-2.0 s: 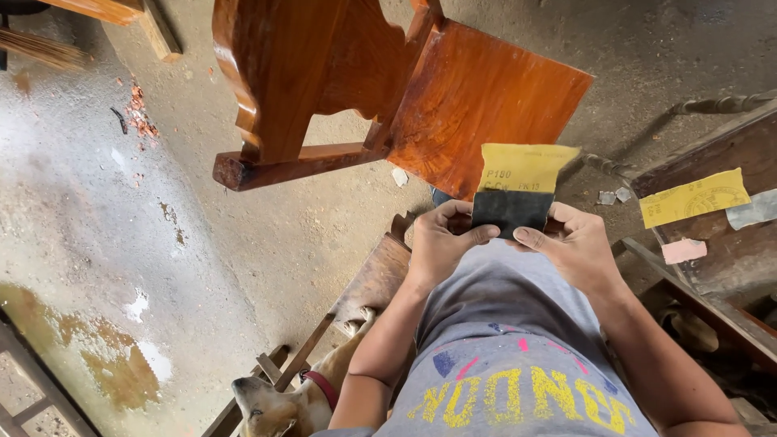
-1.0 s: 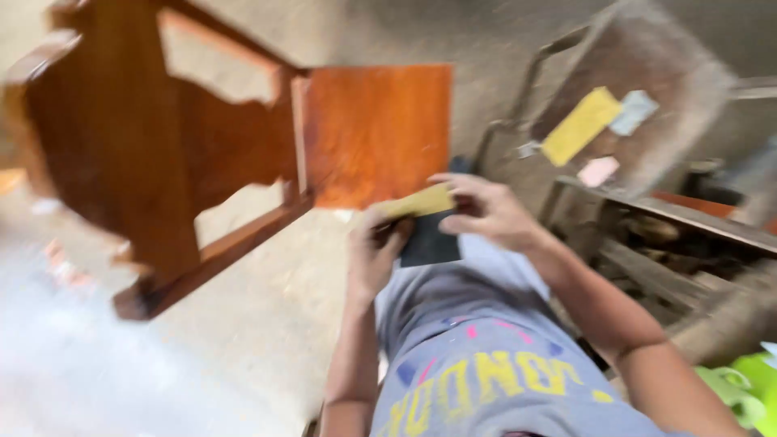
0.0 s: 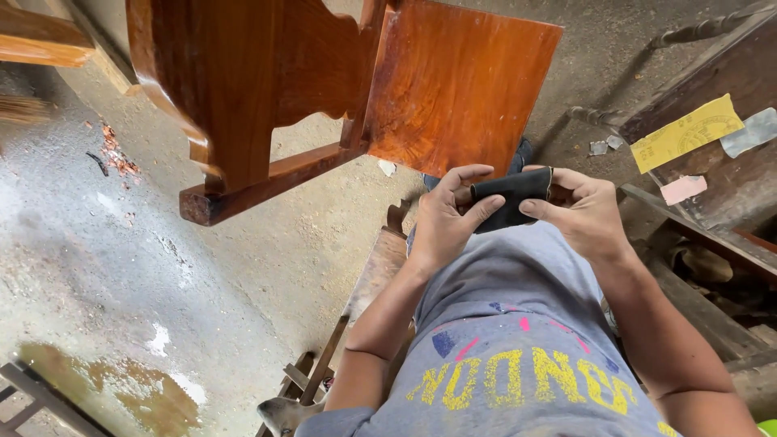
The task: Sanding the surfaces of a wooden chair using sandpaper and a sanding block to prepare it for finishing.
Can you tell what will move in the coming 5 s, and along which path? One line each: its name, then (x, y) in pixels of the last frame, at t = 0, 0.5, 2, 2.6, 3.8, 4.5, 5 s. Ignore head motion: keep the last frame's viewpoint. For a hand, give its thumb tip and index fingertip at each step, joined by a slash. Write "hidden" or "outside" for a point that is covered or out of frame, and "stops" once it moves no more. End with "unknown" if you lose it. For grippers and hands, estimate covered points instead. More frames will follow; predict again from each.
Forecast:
black sandpaper with yellow backing: (511, 198) (501, 206) (402, 159) hidden outside outside outside
left hand: (499, 200)/(488, 171) (491, 227)/(484, 210) (119, 196)/(41, 106) outside outside outside outside
right hand: (524, 210)/(528, 166) (508, 196)/(512, 181) (415, 170)/(425, 121) (191, 55)/outside (163, 8)/outside (154, 77)/outside outside

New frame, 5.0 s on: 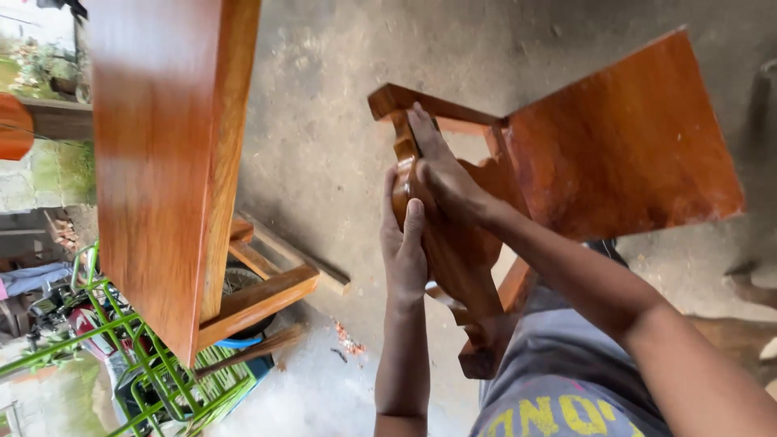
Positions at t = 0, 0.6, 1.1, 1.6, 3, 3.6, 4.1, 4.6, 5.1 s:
black sandpaper with yellow backing: (439, 202) (449, 213) (454, 153) (451, 139) (457, 145) (477, 229) (482, 277) (472, 277) (460, 283)
left hand: (410, 203)/(381, 170) (396, 206)/(384, 173) (406, 205)/(389, 172) (409, 205)/(392, 173) (416, 202)/(399, 169) (411, 201)/(405, 169) (411, 225)/(399, 192) (408, 274)/(419, 237) (409, 279)/(419, 234)
right hand: (422, 199)/(418, 137) (434, 234)/(432, 171) (441, 205)/(438, 142) (438, 176)/(437, 124) (454, 188)/(442, 131) (467, 267)/(447, 196) (484, 336)/(455, 258) (493, 346)/(462, 262) (487, 355)/(457, 268)

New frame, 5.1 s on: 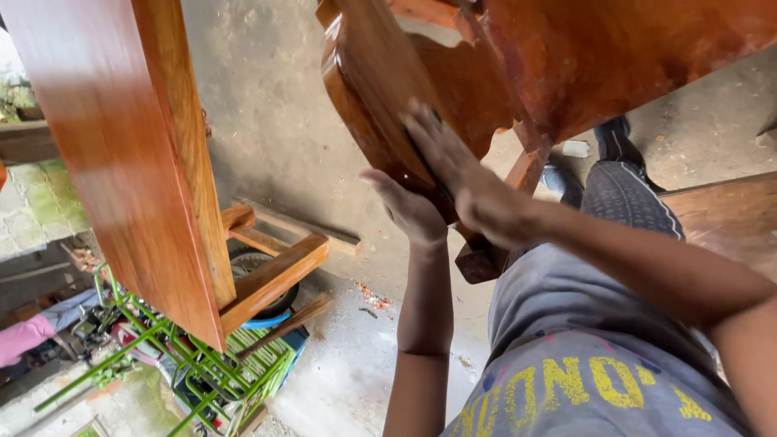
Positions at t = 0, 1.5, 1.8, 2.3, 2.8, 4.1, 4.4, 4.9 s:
black sandpaper with yellow backing: (426, 146) (452, 92) (484, 155) (431, 80) (403, 36) (453, 158) (438, 166) (413, 179)
left hand: (370, 171)/(378, 120) (395, 171)/(371, 132) (387, 176)/(369, 134) (380, 186)/(381, 135) (384, 184)/(377, 144) (394, 181)/(405, 125) (376, 175)/(404, 131) (339, 186)/(335, 114)
right hand: (477, 227)/(421, 132) (506, 175)/(437, 96) (523, 205)/(451, 128) (451, 130)/(421, 59) (418, 99)/(397, 33) (471, 210)/(417, 118) (407, 136)/(346, 66) (464, 132)/(408, 107)

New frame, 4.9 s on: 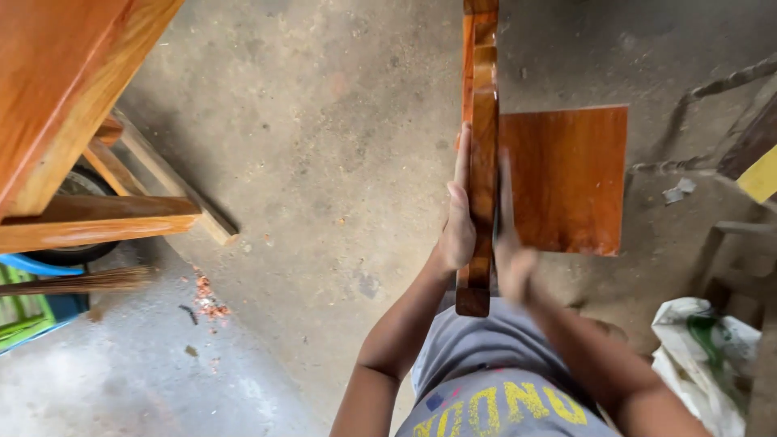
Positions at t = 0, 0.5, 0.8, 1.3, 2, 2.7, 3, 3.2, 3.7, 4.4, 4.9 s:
black sandpaper with yellow backing: (507, 216) (487, 215) (502, 192) (525, 156) (506, 177) (511, 185) hidden hidden hidden (464, 157) (460, 109)
left hand: (447, 185)/(458, 130) (442, 192)/(459, 131) (435, 163)/(466, 127) (486, 138)/(461, 100) (519, 139)/(478, 104) (488, 148)/(468, 105) (458, 153)/(469, 104) (443, 158)/(470, 106) (431, 177)/(459, 122) outside outside
right hand: (531, 205)/(498, 163) (544, 217)/(502, 146) (504, 197)/(508, 131) (525, 191)/(528, 121) (497, 215)/(497, 145) (523, 217)/(503, 142) (498, 171)/(488, 131) (482, 223)/(485, 197) (555, 222)/(495, 162) (449, 177)/(465, 128) (452, 139)/(461, 95)

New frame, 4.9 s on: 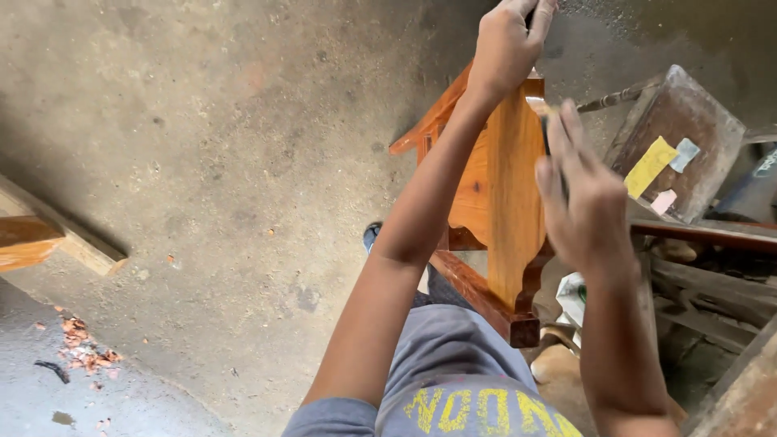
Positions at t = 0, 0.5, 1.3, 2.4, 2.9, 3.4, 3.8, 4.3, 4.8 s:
black sandpaper with yellow backing: (555, 152) (554, 233) (569, 200) (591, 143) (564, 81) (563, 84) (570, 85) (574, 115) (577, 136)
left hand: (553, 3)/(544, 26) outside/(545, 18) outside/(546, 19) (588, 226)/(555, 193) (589, 220)/(556, 189) (585, 222)/(547, 186) (604, 228)/(545, 191) (622, 233)/(553, 188) (621, 230)/(554, 187)
right hand: (543, 183)/(557, 137) (536, 235)/(556, 191) (568, 216)/(571, 170) (580, 156)/(566, 139) (557, 116)/(537, 97) (557, 107)/(537, 91) (562, 102)/(539, 83) (570, 127)/(549, 105) (589, 154)/(556, 132)

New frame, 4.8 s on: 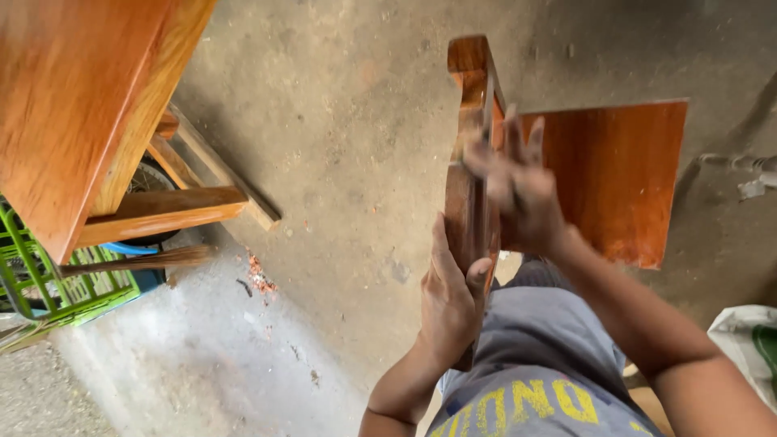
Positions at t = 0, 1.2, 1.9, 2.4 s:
black sandpaper with yellow backing: (483, 164) (474, 283) (502, 268) (469, 340)
left hand: (493, 266)/(439, 215) (383, 267)/(434, 208) (465, 355)/(451, 305) (414, 373)/(397, 324)
right hand: (489, 183)/(467, 158) (461, 320)/(451, 300) (490, 287)/(478, 276) (535, 334)/(469, 300)

